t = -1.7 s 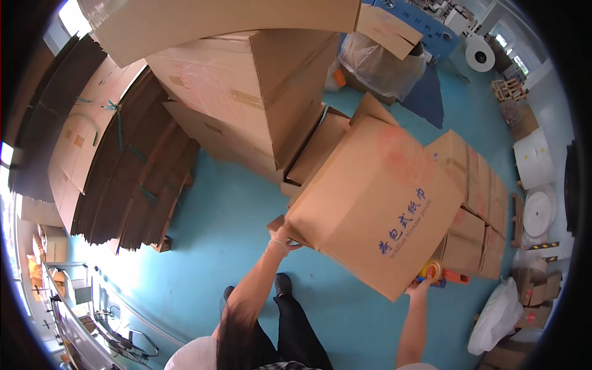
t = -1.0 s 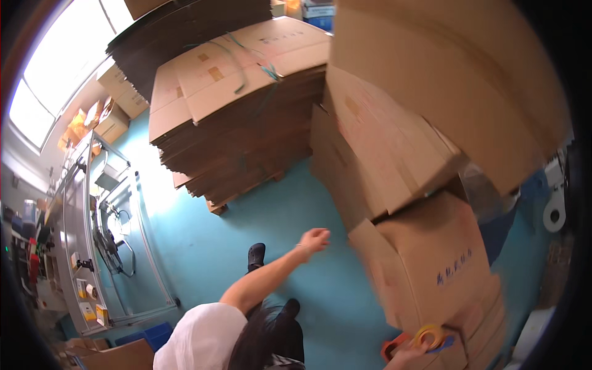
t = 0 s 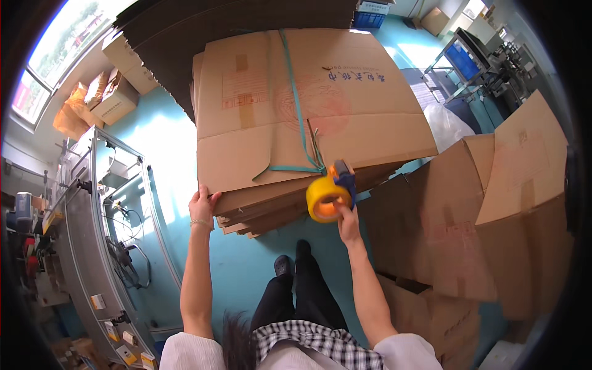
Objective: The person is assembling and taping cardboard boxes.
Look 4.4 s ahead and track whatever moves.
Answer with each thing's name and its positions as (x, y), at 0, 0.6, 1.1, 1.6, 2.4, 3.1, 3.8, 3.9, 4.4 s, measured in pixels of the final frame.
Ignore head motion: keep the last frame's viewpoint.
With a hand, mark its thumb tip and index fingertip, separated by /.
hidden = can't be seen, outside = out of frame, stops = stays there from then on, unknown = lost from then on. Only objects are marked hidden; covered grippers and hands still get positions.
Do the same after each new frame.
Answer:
blue and orange tape dispenser with yellow tape: (331, 194) (401, 166) (362, 163) (217, 198) (256, 203) (248, 182) (275, 221) (280, 223) (278, 320)
printed brown cardboard box: hidden hidden hidden hidden (235, 118) (174, 183) (158, 205) (151, 233) (157, 324)
green plastic strap: (318, 167) (375, 169) (333, 145) stops
left hand: (201, 184)/(209, 187) (188, 198)/(195, 201) (209, 171)/(205, 164) (227, 166)/(222, 160) (234, 129)/(222, 138) (109, 239)/(117, 236) (113, 263)/(117, 259) (99, 292)/(102, 287) unknown
right hand: (337, 202)/(339, 185) (398, 174)/(391, 169) (361, 168)/(372, 159) (225, 195)/(218, 178) (273, 190)/(261, 174) (263, 179)/(254, 165) (277, 226)/(276, 220) (283, 231)/(277, 228) (280, 329)/(277, 325)

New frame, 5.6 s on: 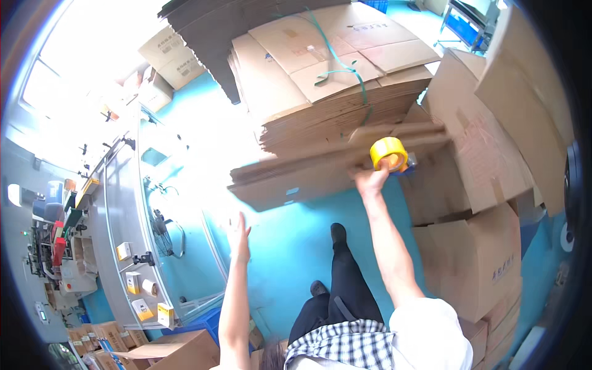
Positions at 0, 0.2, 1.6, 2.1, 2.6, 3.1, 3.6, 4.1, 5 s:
blue and orange tape dispenser with yellow tape: (391, 155) (383, 146) (346, 275) (411, 257) (367, 268) (364, 272) (397, 246) (339, 269) (318, 262)
printed brown cardboard box: (324, 174) (329, 167) (361, 206) (350, 244) (352, 258) (358, 263) (345, 256) (336, 250) (333, 255)
printed brown cardboard box: (324, 156) (327, 141) hidden hidden hidden hidden hidden hidden hidden
left hand: (238, 222)/(217, 221) (280, 194)/(267, 173) (292, 209)/(275, 205) (297, 262)/(285, 242) (301, 281)/(299, 262) (331, 320)/(338, 302) (317, 263)/(299, 255) (300, 251)/(299, 251) (301, 254)/(295, 257)
right hand: (378, 173)/(365, 170) (378, 148)/(370, 146) (358, 268)/(354, 262) (419, 262)/(421, 250) (384, 274)/(391, 262) (370, 276)/(372, 264) (405, 246)/(406, 240) (350, 275)/(349, 260) (331, 273)/(328, 258)

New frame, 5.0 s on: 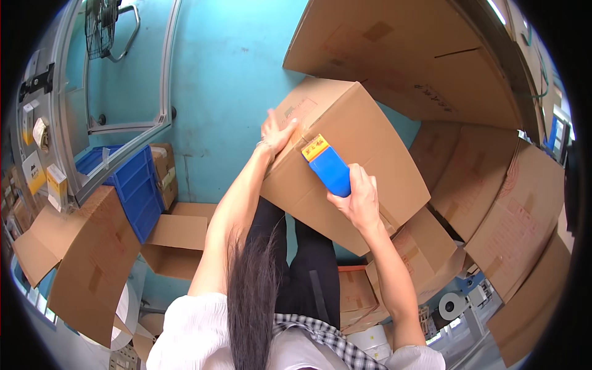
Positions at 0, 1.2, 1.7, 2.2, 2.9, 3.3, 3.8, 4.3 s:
blue and orange tape dispenser with yellow tape: (327, 165) (396, 225) (399, 228) (393, 243) (224, 366) (305, 357) (378, 331) (347, 272)
printed brown cardboard box: (344, 165) (353, 178) (398, 194) (394, 213) outside outside (462, 324) (462, 301)
left hand: (297, 122)/(281, 118) (287, 108)/(267, 96) (280, 105)/(270, 105) (300, 106)/(286, 105) outside (395, 356)/(422, 354) (464, 280)/(477, 265) (415, 45)/(433, 16)
right hand: (332, 195)/(347, 173) (394, 222)/(394, 222) (387, 224)/(390, 225) (385, 233)/(383, 235) (240, 364)/(247, 359) (285, 351)/(293, 345) (389, 323)/(391, 314) (354, 275)/(354, 270)

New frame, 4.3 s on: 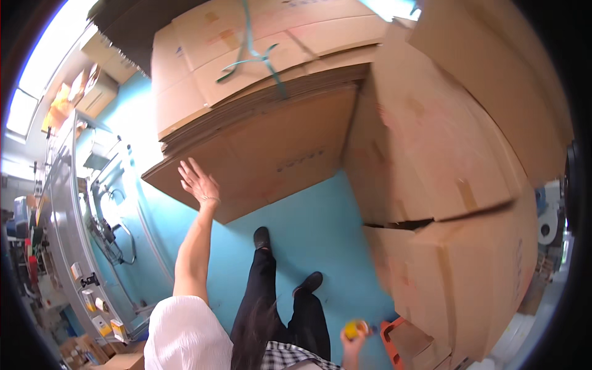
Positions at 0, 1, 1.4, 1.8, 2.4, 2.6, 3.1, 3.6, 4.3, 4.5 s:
blue and orange tape dispenser with yellow tape: (356, 330) (243, 222) (289, 239) (343, 244) (268, 261) (262, 253) (293, 188) (229, 237) (238, 267) (217, 272)
printed brown cardboard box: (268, 153) (273, 181) (289, 237) (269, 248) (267, 248) (260, 242) (275, 231) (264, 245) stops
left hand: (218, 175)/(198, 158) (195, 198)/(183, 201) (213, 257)/(194, 263) (185, 276)/(174, 258) (243, 310)/(235, 289) (232, 313)/(236, 306) (221, 278)/(198, 267) (196, 268)/(191, 265) (211, 269)/(220, 269) (190, 267)/(194, 266)
right hand: (364, 329)/(364, 325) (266, 222)/(251, 210) (299, 250)/(293, 241) (355, 252)/(353, 242) (275, 267)/(278, 257) (270, 254)/(268, 246) (297, 195)/(296, 192) (236, 251)/(235, 237) (247, 275)/(236, 261) (234, 280)/(210, 268)

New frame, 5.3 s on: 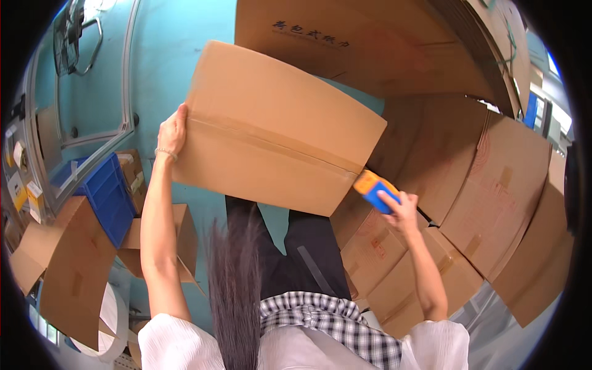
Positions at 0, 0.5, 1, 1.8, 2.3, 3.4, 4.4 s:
blue and orange tape dispenser with yellow tape: (377, 191) (356, 165) (343, 180) (288, 278) hidden (344, 273) (496, 199)
printed brown cardboard box: (278, 134) (290, 139) (278, 128) (302, 222) (314, 356) (462, 321) (462, 321)
printed brown cardboard box: (356, 46) (356, 46) (356, 46) (356, 46) (356, 46) (410, 55) hidden
left hand: (180, 106)/(182, 108) (186, 113)/(162, 106) (172, 115)/(162, 107) (297, 219)/(302, 170) outside (426, 44)/(444, 28) unknown
right hand: (381, 213)/(375, 192) (353, 166)/(352, 162) (319, 173)/(331, 179) (285, 278)/(284, 271) (242, 352)/(247, 346) (348, 267)/(350, 260) (485, 203)/(492, 189)

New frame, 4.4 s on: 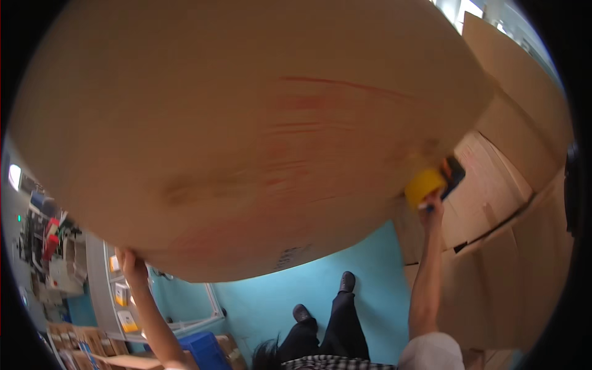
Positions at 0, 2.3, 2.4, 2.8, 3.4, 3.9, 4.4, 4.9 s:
blue and orange tape dispenser with yellow tape: (433, 184) (297, 300) (303, 279) (373, 238) (316, 263) (311, 226) (349, 221) (292, 247)
printed brown cardboard box: (254, 139) (301, 250) (296, 256) (289, 257) (305, 245) (299, 236) (288, 235) (272, 229)
left hand: (125, 252)/(124, 236) (247, 287)/(209, 289) (251, 295)/(219, 300) (238, 293)/(214, 271) (291, 260)/(284, 243) (280, 279)/(282, 268) (257, 251)/(248, 253) (249, 249)/(244, 251)
right hand: (426, 199)/(425, 185) (302, 305)/(302, 287) (313, 288)/(315, 270) (380, 235)/(377, 227) (328, 265)/(335, 252) (324, 224)/(324, 212) (356, 219)/(355, 213) (304, 251)/(295, 236)

